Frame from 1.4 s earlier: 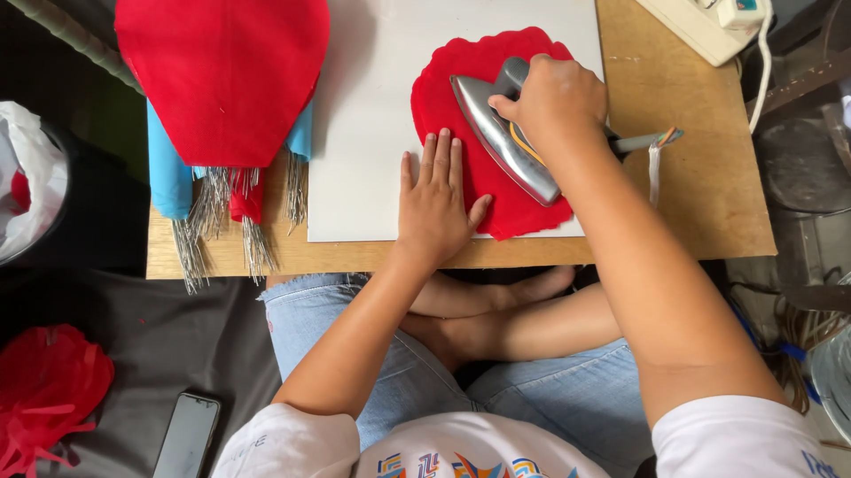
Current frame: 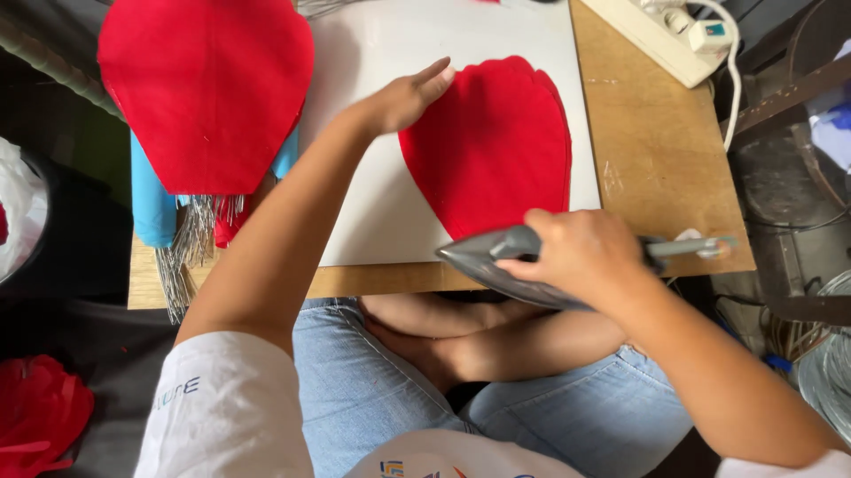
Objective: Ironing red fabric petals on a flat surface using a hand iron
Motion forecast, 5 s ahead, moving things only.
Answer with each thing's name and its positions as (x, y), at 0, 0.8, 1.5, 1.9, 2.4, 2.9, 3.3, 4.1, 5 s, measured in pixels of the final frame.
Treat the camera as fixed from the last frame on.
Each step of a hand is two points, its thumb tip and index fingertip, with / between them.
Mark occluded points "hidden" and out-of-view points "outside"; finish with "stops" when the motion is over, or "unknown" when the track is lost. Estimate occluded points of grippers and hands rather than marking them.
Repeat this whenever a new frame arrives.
gray hand iron: (539, 266) (546, 92) (630, 121) (674, 120) (679, 135) stops
red fabric petal: (489, 146) (489, 146) (489, 146) (489, 146) (489, 146) (490, 146) (488, 138) (481, 190) (395, 260)
left hand: (447, 73)/(447, 64) (508, 161)/(467, 108) (505, 165)/(466, 112) (505, 161)/(465, 108) (463, 213)/(472, 182) (479, 285)/(491, 251) (485, 290)/(488, 256) (419, 149)/(485, 152) (326, 203)/(343, 153)
right hand: (508, 260)/(549, 235) (530, 57)/(580, 55) (614, 80)/(671, 91) (648, 108)/(715, 107) (619, 128)/(659, 67) (509, 248)/(509, 238) (541, 188)/(537, 183) (556, 274)/(553, 295) (437, 327)/(445, 273)

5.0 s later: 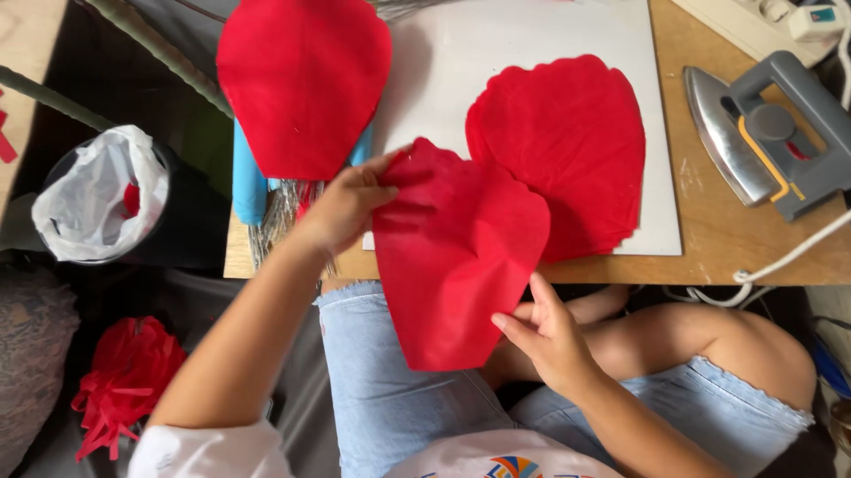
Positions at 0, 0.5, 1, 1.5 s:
red fabric petal: (456, 252) (289, 64) (304, 78) (297, 70)
left hand: (393, 193)/(411, 147) outside (245, 14)/outside (541, 207)/(537, 152)
right hand: (495, 320)/(506, 267) (329, 124)/(346, 80) (373, 161)/(397, 110) (790, 75)/outside

